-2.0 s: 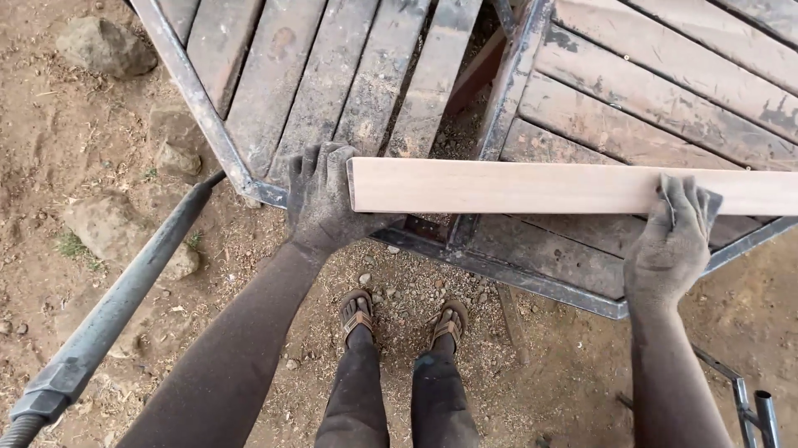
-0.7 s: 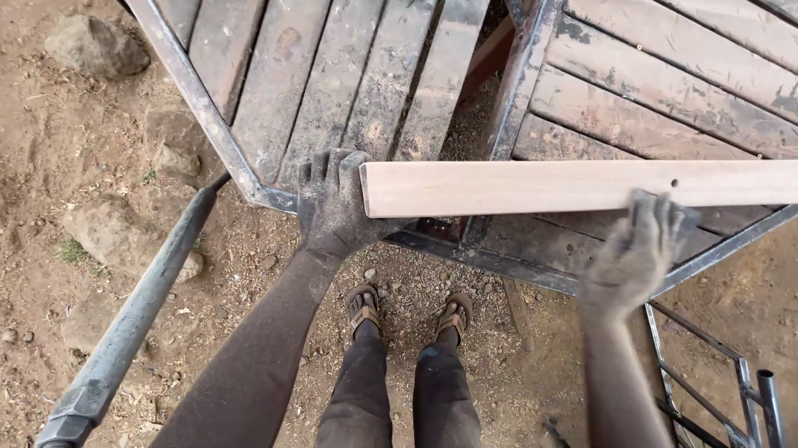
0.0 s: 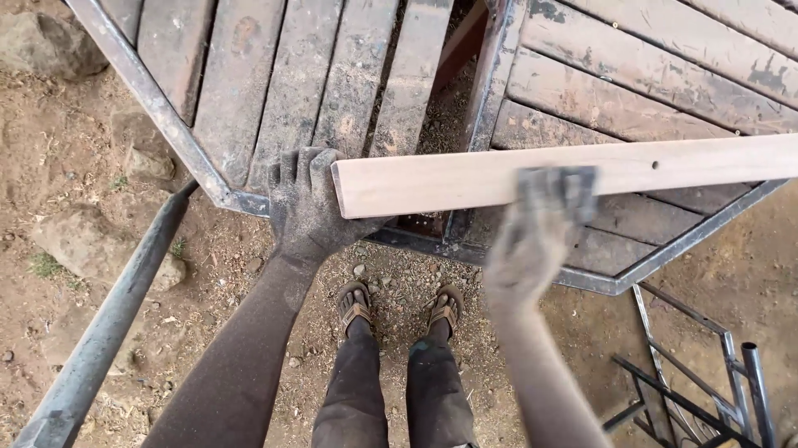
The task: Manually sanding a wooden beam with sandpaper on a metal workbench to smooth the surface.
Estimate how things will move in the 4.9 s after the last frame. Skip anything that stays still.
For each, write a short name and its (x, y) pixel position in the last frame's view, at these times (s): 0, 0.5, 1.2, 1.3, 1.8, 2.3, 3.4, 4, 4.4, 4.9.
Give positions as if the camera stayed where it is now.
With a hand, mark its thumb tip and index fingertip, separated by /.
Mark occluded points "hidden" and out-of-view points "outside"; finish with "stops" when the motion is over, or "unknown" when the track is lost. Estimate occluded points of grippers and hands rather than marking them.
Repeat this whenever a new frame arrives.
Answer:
long pale beam with drilled holes: (598, 168) (597, 158) (578, 165) (563, 170) (528, 172) (529, 172) (589, 143) (600, 130) stops
dark gray piece of sandpaper: (557, 192) (613, 187) (416, 244) (405, 261) (589, 190) (410, 187) (437, 78) (458, 74) (454, 78) (463, 95)
left hand: (387, 213)/(344, 167) (386, 215)/(341, 164) (384, 214)/(336, 160) (384, 216)/(331, 159) (385, 214)/(335, 158) (356, 195)/(336, 160) (389, 128)/(326, 76) (349, 109)/(331, 80) (341, 79)/(327, 77) (346, 77)/(328, 81)
right hand: (517, 202)/(525, 173) (559, 205)/(564, 176) (394, 270)/(383, 247) (382, 295)/(371, 263) (558, 196)/(580, 163) (395, 238)/(376, 219) (417, 90)/(416, 50) (429, 108)/(427, 55) (429, 105)/(425, 58) (448, 106)/(439, 77)

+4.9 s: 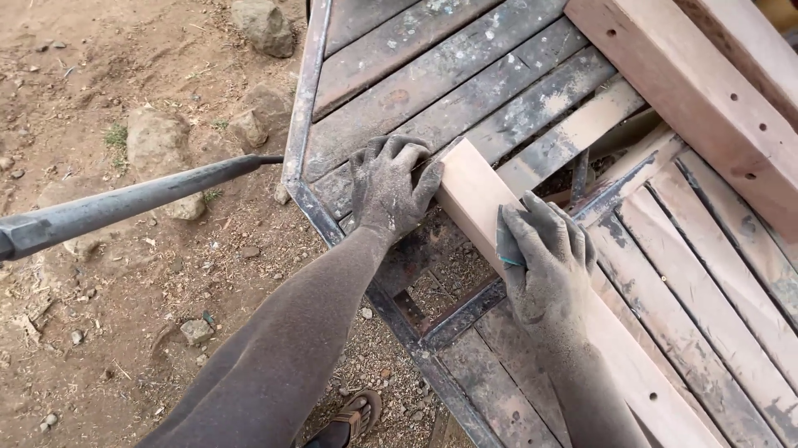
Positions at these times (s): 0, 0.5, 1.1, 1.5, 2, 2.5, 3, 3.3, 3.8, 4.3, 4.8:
long pale beam with drilled holes: (611, 348) (606, 335) (602, 322) (600, 319) (609, 325) (610, 328) (588, 296) (579, 284) (581, 289) (597, 308) (593, 311)
dark gray piece of sandpaper: (517, 236) (503, 216) (494, 193) (484, 187) (513, 223) (506, 211) (471, 174) (471, 176) (466, 173) (502, 214) (489, 249)
right hand: (501, 236)/(508, 212) (485, 221)/(492, 197) (482, 194)/(489, 170) (477, 195)/(486, 163) (498, 237)/(506, 192) (492, 231)/(499, 187) (463, 195)/(467, 154) (462, 192)/(470, 152) (457, 184)/(466, 150) (486, 229)/(496, 187) (482, 258)/(479, 217)

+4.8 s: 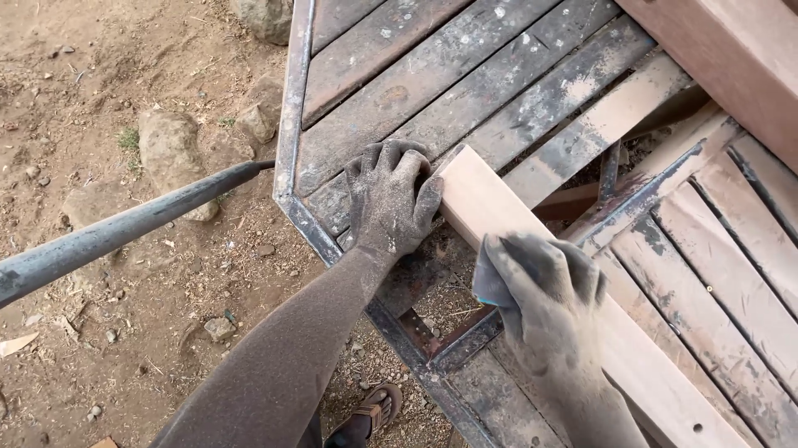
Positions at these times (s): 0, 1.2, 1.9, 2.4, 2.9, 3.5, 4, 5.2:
long pale beam with drilled holes: (626, 348) (670, 386) (690, 422) outside outside outside stops
dark gray piece of sandpaper: (501, 274) (550, 292) (599, 317) outside outside outside outside outside
left hand: (440, 180)/(427, 175) (438, 174)/(427, 168) (451, 172)/(453, 133) (737, 394)/(693, 374) (724, 384)/(684, 371) (720, 376)/(678, 375) (714, 374)/(670, 367) (718, 378)/(679, 376)
right hand: (494, 282)/(489, 239) (518, 306)/(548, 273) (556, 304)/(598, 285) outside outside outside outside outside

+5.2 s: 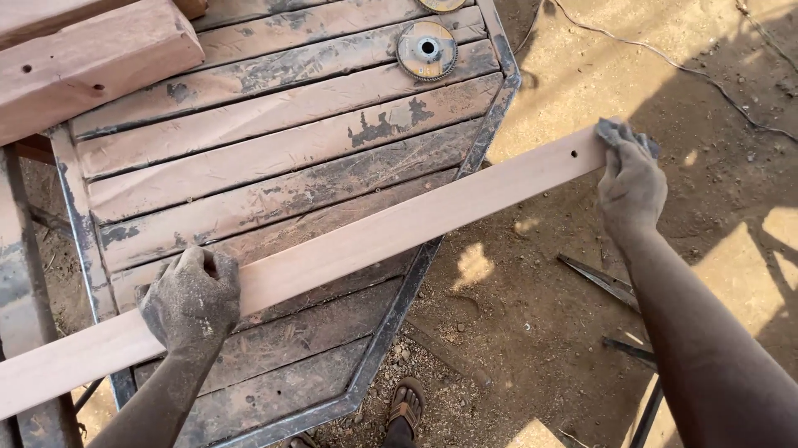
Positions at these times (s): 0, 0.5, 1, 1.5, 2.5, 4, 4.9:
long pale beam with drilled holes: (330, 255) (339, 251) (335, 253) (322, 258) (270, 275) (136, 334) (216, 298)
dark gray piece of sandpaper: (626, 137) (460, 213) (351, 271) (372, 215) (490, 172) (237, 286) (216, 289)
left hand: (221, 252)/(225, 272) (229, 252)/(222, 268) (228, 256)/(219, 270) (224, 253)/(219, 271) (208, 243)/(215, 257) outside outside
right hand: (611, 150)/(606, 139) (446, 254)/(429, 231) (359, 289)/(341, 271) (356, 234)/(348, 219) (460, 182)/(458, 170) (234, 310)/(230, 286) (198, 309)/(204, 278)

